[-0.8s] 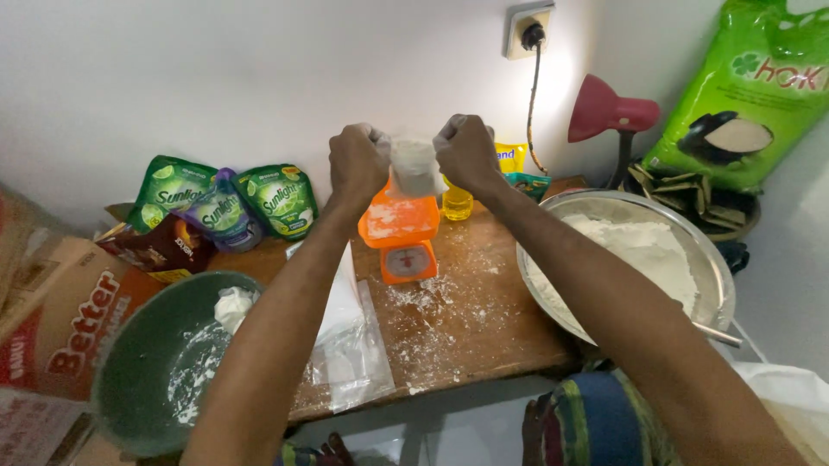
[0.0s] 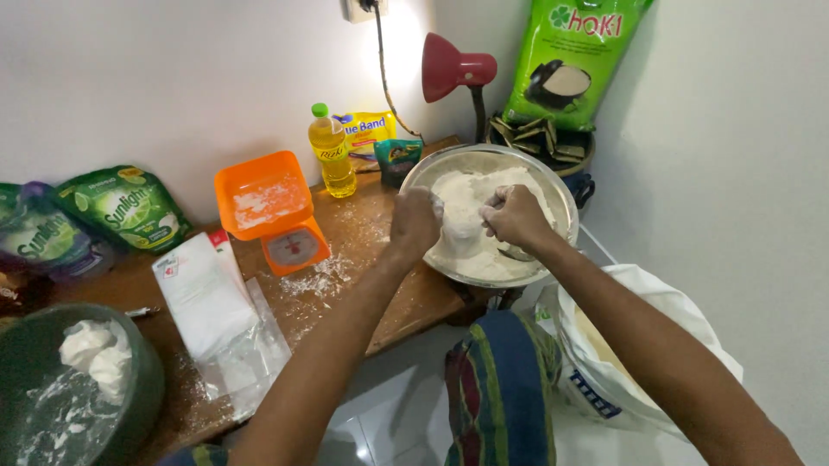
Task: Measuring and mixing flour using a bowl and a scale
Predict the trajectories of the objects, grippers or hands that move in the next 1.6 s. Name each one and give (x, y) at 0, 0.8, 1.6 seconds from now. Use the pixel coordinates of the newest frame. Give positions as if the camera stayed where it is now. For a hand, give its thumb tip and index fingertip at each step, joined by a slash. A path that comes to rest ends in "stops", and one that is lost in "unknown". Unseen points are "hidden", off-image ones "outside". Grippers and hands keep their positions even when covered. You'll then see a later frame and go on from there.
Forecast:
metal scoop: (517, 252) (518, 232) (537, 193)
left hand: (439, 202)/(433, 203) (443, 211)/(436, 206) (452, 213)/(454, 194)
right hand: (484, 210)/(484, 216) (546, 248)/(547, 239) (580, 209)/(583, 201)

